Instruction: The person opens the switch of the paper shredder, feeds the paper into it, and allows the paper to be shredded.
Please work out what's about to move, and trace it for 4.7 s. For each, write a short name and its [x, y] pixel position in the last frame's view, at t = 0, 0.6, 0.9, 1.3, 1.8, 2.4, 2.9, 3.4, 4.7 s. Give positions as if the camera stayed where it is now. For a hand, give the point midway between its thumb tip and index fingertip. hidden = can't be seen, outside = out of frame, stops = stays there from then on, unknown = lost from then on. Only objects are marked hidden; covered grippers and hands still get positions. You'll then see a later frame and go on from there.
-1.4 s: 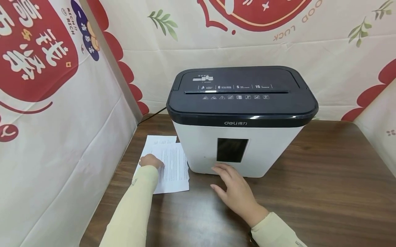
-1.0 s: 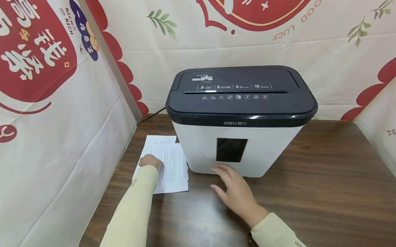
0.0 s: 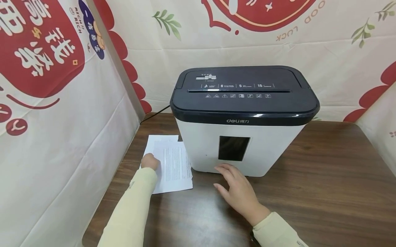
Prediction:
printed paper sheet with a torn edge: [172, 167] [171, 167] [171, 167] [170, 168] [168, 169] [165, 168] [161, 166] [157, 165] [158, 163]
left hand: [161, 161] [161, 162] [160, 162] [158, 165] [156, 166] [154, 168] [149, 168] [145, 168] [145, 164]
right hand: [221, 177] [223, 177] [224, 177] [226, 177] [228, 178] stops

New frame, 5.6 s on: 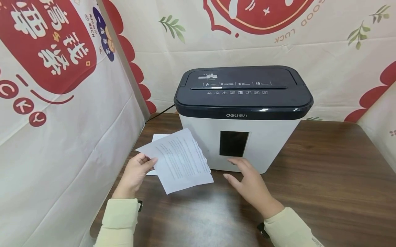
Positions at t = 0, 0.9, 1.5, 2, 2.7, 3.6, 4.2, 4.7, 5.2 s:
printed paper sheet with a torn edge: [178, 160] [202, 165] [216, 165] [222, 153] [230, 141] [240, 115] [246, 89] [252, 66] [253, 47]
left hand: [164, 159] [186, 159] [198, 154] [203, 149] [208, 139] [210, 116] [214, 92] [215, 69] [219, 47]
right hand: [233, 168] [235, 163] [242, 162] [247, 157] [257, 148] [270, 122] [275, 95] [281, 73] [287, 51]

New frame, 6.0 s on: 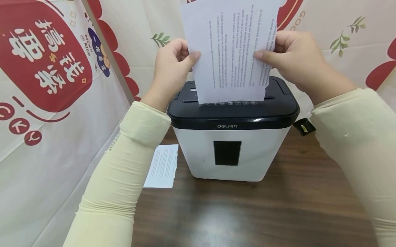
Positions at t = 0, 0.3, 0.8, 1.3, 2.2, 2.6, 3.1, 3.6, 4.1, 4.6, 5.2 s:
printed paper sheet with a torn edge: [231, 49] [230, 48] [228, 51] [226, 55] [226, 65] [226, 72] [224, 79] [224, 84] [224, 92] [221, 97] hidden
left hand: [205, 54] [205, 54] [204, 57] [202, 60] [204, 71] [204, 78] [202, 87] [204, 91] [206, 91] [207, 91] [197, 90]
right hand: [260, 51] [258, 49] [256, 52] [254, 56] [250, 70] [250, 76] [247, 81] [247, 83] [250, 90] stops

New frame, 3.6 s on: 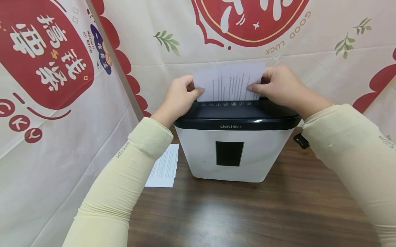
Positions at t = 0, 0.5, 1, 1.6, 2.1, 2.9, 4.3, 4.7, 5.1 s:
printed paper sheet with a torn edge: [228, 84] [228, 92] [225, 97] hidden hidden hidden hidden hidden hidden
left hand: [208, 91] [210, 91] [210, 91] [201, 89] [179, 90] [158, 113] [149, 145] [150, 151] [151, 153]
right hand: [251, 84] [254, 91] [253, 93] [253, 91] [251, 95] [237, 119] [210, 154] [207, 161] [208, 168]

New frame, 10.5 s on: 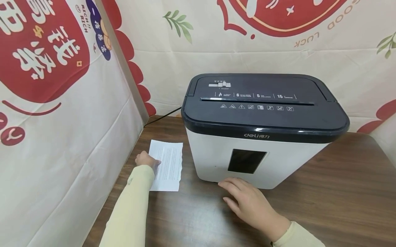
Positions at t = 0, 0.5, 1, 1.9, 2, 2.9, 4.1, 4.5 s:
printed paper sheet with a torn edge: [165, 165] [165, 166] [166, 164] [159, 165] [159, 165] [155, 163] [162, 167] [173, 170]
left hand: [160, 160] [159, 161] [159, 161] [152, 163] [152, 164] [148, 164] [155, 167] [163, 168]
right hand: [228, 191] [229, 193] [231, 193] [236, 195] [237, 195] [239, 196] [246, 192] [247, 188]

